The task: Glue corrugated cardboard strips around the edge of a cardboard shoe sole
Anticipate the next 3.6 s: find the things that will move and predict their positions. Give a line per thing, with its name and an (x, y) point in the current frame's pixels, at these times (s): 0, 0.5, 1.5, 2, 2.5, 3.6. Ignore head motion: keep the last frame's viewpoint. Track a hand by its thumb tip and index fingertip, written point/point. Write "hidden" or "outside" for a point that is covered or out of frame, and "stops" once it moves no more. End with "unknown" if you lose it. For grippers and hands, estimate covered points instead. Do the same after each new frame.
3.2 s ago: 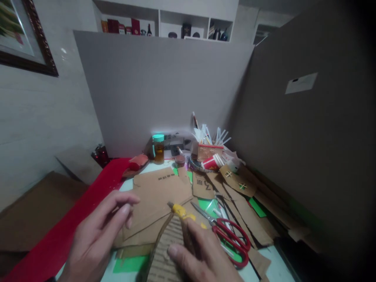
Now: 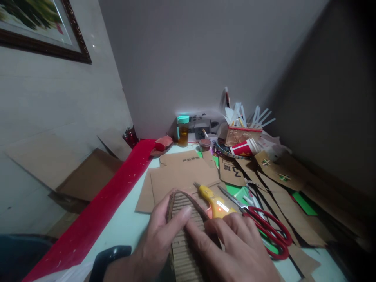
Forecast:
corrugated cardboard shoe sole: (184, 247) (190, 259) (201, 270) (198, 248) (198, 251) (206, 245)
left hand: (191, 204)/(194, 203) (203, 220)/(207, 214) (213, 247)/(221, 263) (219, 262)/(224, 248) unknown
right hand: (202, 246)/(184, 211) (216, 231)/(206, 215) (211, 237)/(202, 233) (212, 235)/(204, 235) (210, 239)/(209, 244) (236, 193)/(231, 183)

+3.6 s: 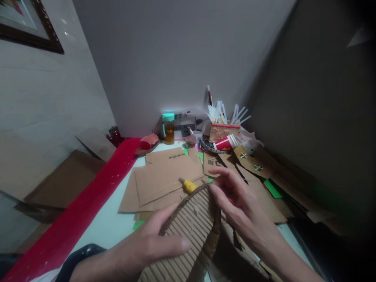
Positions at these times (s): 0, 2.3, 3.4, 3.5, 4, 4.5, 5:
corrugated cardboard shoe sole: (185, 235) (139, 176) (168, 245) (171, 242) (166, 246) (166, 259) (169, 256)
left hand: (195, 244)/(203, 202) (161, 187)/(169, 184) (170, 197)/(186, 191) (168, 196)/(184, 190) (169, 197)/(186, 193) (171, 198)/(189, 195) (172, 197)/(188, 189)
right hand: (213, 184)/(209, 175) (164, 191)/(171, 198) (190, 204)/(183, 197) (193, 206)/(184, 200) (191, 219)/(176, 211) (196, 222)/(192, 226) (191, 210)/(179, 213)

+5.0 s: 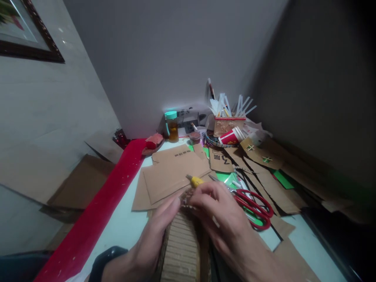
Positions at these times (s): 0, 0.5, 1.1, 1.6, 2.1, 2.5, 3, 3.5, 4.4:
corrugated cardboard shoe sole: (183, 249) (188, 243) (183, 257) (185, 257) (187, 223) (186, 221) (178, 245) (181, 247) (176, 240)
left hand: (181, 194)/(196, 185) (194, 214)/(195, 190) (190, 204)/(198, 195) (188, 199)/(198, 195) (182, 182)/(189, 180) (181, 181)/(189, 181) (176, 187)/(188, 191) (180, 192)/(190, 187) (180, 186)/(193, 194)
right hand: (201, 205)/(190, 209) (194, 204)/(194, 199) (193, 202)/(191, 204) (196, 200)/(193, 195) (183, 229)/(195, 179) (188, 224)/(197, 179) (206, 203)/(202, 204) (200, 215)/(192, 217) (225, 211)/(237, 234)

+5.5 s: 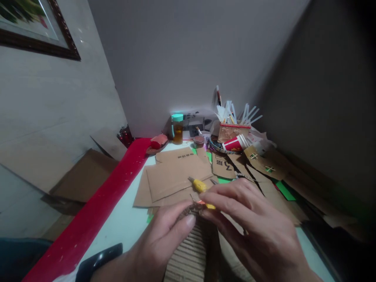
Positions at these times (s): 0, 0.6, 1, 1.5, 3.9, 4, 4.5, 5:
corrugated cardboard shoe sole: (188, 255) (190, 259) (193, 253) (191, 255) hidden hidden (158, 217) (158, 233)
yellow hot glue gun: (201, 190) (201, 190) (201, 190) (201, 190) (201, 190) (201, 190) (201, 190) (203, 200)
left hand: (193, 211)/(204, 198) (193, 221)/(202, 200) (202, 219)/(206, 203) (191, 213)/(200, 210) unknown
right hand: (212, 210)/(202, 205) (214, 226)/(199, 215) (209, 211)/(201, 210) (206, 219)/(197, 222) unknown

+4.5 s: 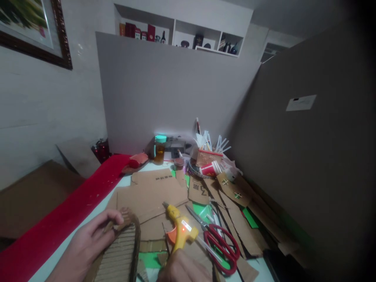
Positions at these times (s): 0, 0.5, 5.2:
corrugated cardboard shoe sole: (119, 255) (114, 277) outside
left hand: (122, 222)/(120, 224) (123, 224)/(121, 226) (115, 261)/(126, 254)

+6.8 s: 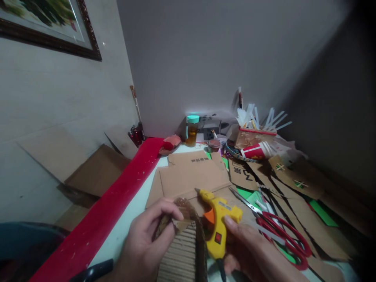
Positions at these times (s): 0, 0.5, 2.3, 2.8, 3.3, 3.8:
corrugated cardboard shoe sole: (182, 255) (186, 269) (190, 263) (187, 270) (187, 275) (195, 273)
left hand: (178, 224)/(180, 223) (182, 234)/(189, 237) unknown

